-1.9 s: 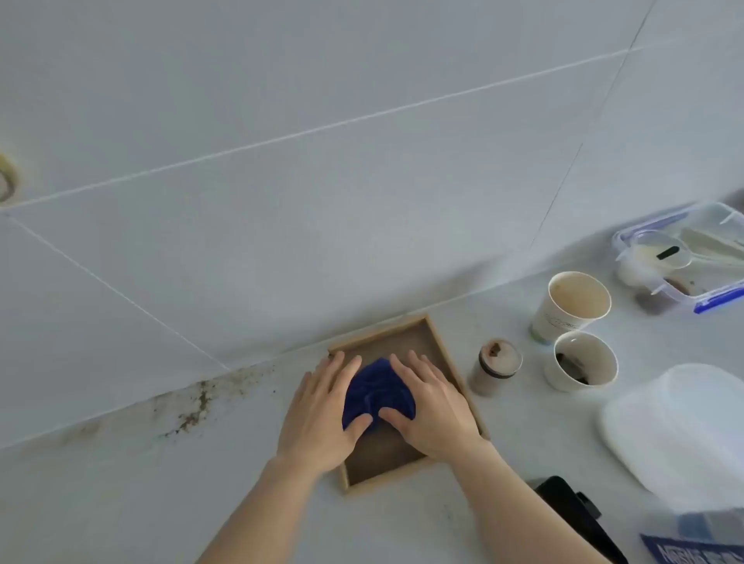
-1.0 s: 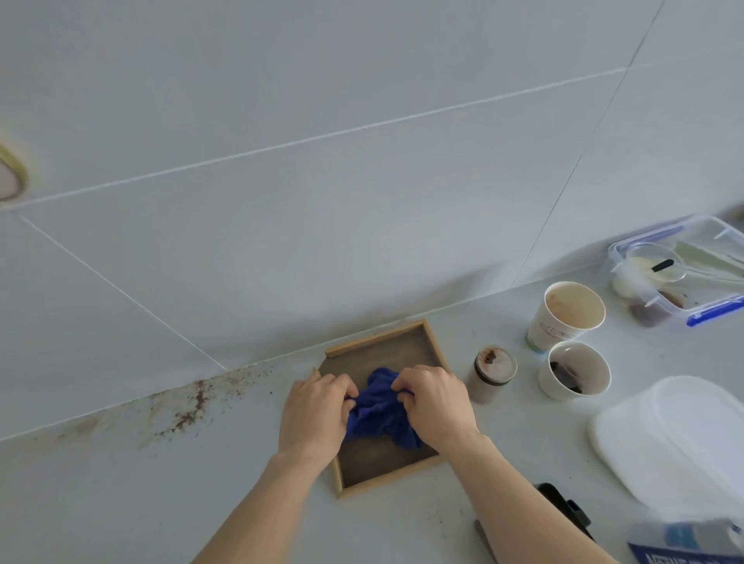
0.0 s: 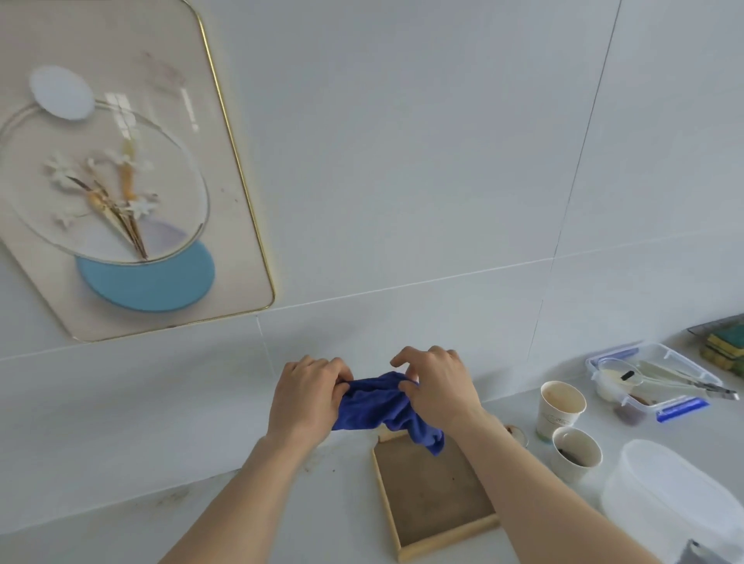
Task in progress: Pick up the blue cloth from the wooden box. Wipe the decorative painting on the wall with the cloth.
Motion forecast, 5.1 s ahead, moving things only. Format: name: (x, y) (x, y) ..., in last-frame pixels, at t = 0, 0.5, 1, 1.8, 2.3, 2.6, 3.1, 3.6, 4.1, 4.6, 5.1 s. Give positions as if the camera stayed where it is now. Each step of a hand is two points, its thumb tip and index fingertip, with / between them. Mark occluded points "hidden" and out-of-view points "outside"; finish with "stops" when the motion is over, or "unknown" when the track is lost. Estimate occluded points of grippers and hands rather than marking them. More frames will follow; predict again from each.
blue cloth: (379, 404) (243, 383) (158, 346) (174, 257) (215, 151) (208, 163) (244, 219) (250, 275) (123, 46) (148, 55) (152, 84)
left hand: (341, 378)/(348, 379) (189, 348)/(204, 348) (113, 331)/(121, 307) (209, 278)/(202, 229) (157, 208)/(122, 153) (158, 204)/(121, 151) (168, 201)/(126, 149) (166, 207)/(126, 149) (168, 213)/(128, 153) stops
right hand: (408, 373)/(393, 357) (285, 336)/(268, 319) (200, 290)/(177, 273) (169, 221)/(172, 244) (234, 166)/(223, 124) (207, 189)/(197, 147) (259, 243)/(227, 215) (281, 287)/(254, 280) (141, 31)/outside (146, 75)/(143, 29) (165, 115)/(145, 84)

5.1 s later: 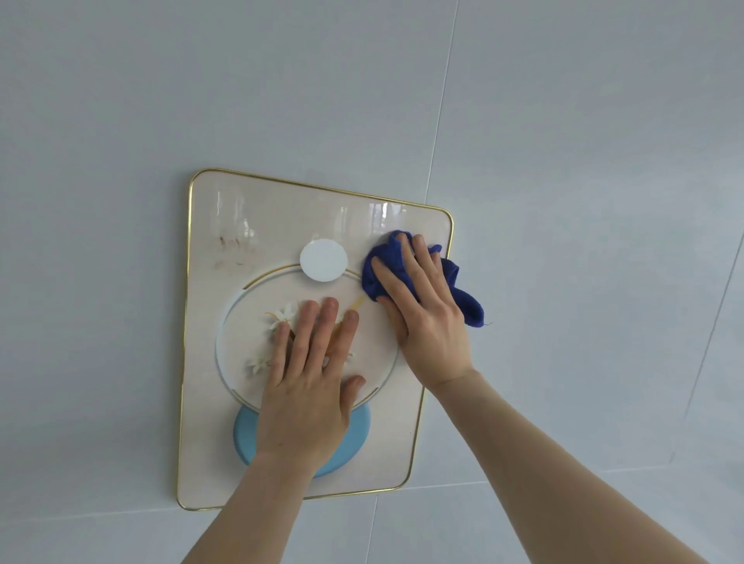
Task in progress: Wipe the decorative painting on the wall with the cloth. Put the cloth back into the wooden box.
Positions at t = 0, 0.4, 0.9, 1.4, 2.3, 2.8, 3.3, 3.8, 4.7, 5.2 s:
blue cloth: (405, 267) (420, 294) (468, 391) (397, 271) (247, 214) (233, 252) (255, 286) (273, 296) (295, 328) (358, 491)
left hand: (354, 373)/(343, 313) (352, 375)/(343, 312) (351, 385)/(344, 313) (259, 322)/(204, 229) (249, 351)/(175, 230) (248, 348)/(170, 231) (246, 347)/(184, 233) (240, 350)/(181, 233) (247, 351)/(186, 236) (342, 430)/(345, 407)
right hand: (392, 288)/(387, 261) (427, 314)/(412, 286) (483, 385)/(466, 382) (407, 256)/(399, 231) (228, 231)/(225, 199) (225, 268)/(204, 241) (242, 303)/(219, 280) (262, 312)/(237, 294) (310, 343)/(285, 316) (348, 413)/(361, 418)

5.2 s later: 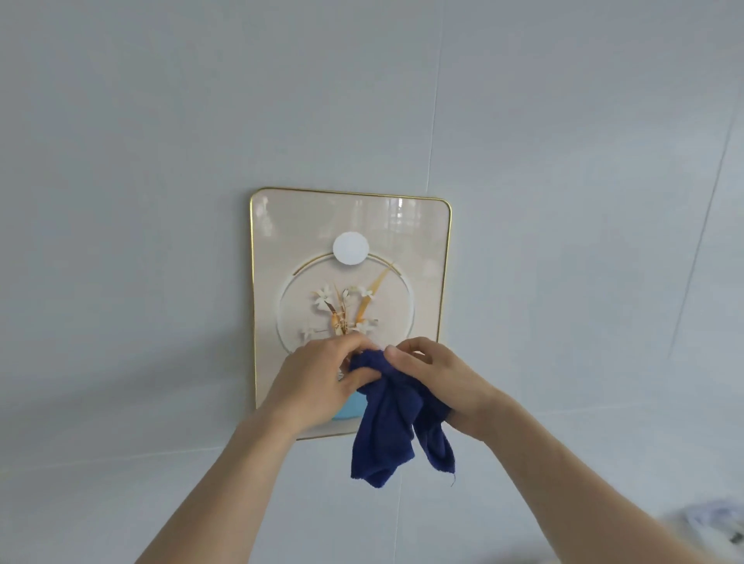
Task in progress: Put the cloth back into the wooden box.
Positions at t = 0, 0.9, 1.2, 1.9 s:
blue cloth: (393, 407) outside outside outside
left hand: (378, 368)/(378, 353) (559, 540)/(556, 538) outside outside
right hand: (382, 353)/(391, 362) (625, 562)/(596, 553) outside outside

